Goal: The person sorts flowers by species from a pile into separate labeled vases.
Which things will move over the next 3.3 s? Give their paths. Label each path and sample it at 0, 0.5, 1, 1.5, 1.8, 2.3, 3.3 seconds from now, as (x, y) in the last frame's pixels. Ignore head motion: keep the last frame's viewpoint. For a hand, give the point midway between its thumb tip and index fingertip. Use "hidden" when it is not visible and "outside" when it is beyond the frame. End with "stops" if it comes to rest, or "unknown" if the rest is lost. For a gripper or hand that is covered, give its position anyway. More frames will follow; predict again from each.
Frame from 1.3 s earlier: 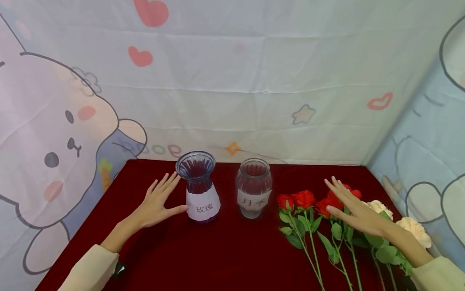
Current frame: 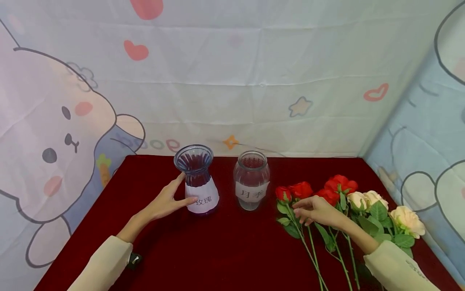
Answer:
small red rose: (283, 194) (281, 196) (279, 186) (280, 175) (284, 168) (298, 149) (343, 93)
right hand: (289, 206) (282, 210) (280, 199) (280, 190) (283, 182) (293, 165) (321, 118)

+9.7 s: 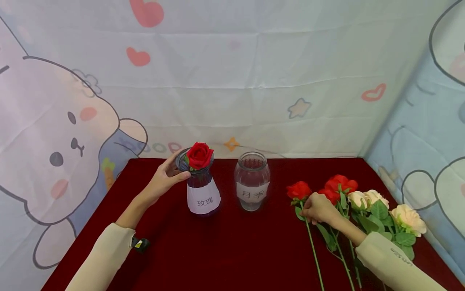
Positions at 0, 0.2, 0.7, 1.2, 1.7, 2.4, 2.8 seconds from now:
large open red rose: (299, 191) (298, 183) (312, 155) (325, 137) (344, 114) (339, 95) (328, 87)
right hand: (297, 210) (294, 202) (298, 174) (309, 155) (317, 131) (305, 110) (290, 101)

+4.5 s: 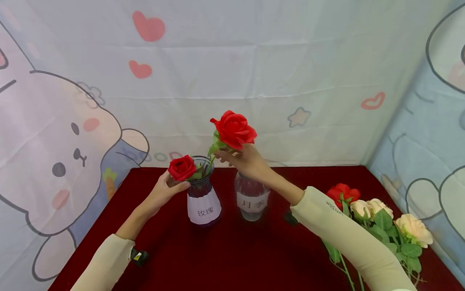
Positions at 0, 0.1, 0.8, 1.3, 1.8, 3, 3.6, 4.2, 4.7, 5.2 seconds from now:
large open red rose: (234, 130) (226, 132) (217, 156) stops
red rose: hidden hidden hidden hidden (328, 207) (317, 197) (308, 181) (320, 136) (320, 118) (363, 128)
right hand: (217, 152) (213, 152) (245, 177) (308, 205) (332, 239) (323, 227) (316, 211) (313, 171) (302, 157) (311, 145)

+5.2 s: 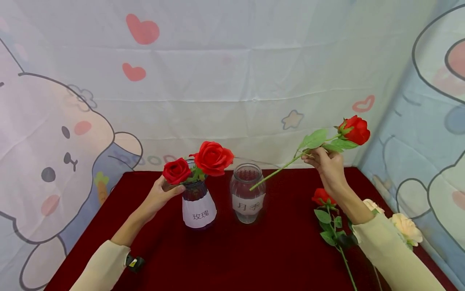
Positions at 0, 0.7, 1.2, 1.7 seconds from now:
red rose: (355, 130) (341, 119) (309, 119) (280, 116)
right hand: (305, 147) (282, 131) (257, 134) (237, 139)

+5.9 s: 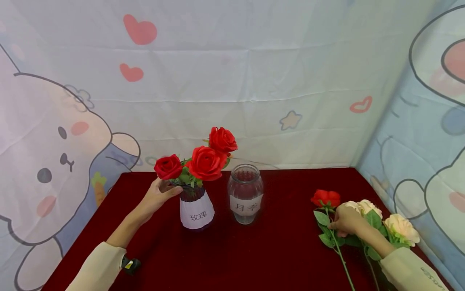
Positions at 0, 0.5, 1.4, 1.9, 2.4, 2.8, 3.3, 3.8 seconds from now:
red rose: (325, 198) (324, 198) (360, 132) (381, 131) (336, 126) (311, 124) (294, 122) (269, 128)
right hand: (326, 225) (322, 226) (324, 162) (327, 145) (286, 138) (263, 138) (249, 139) (232, 150)

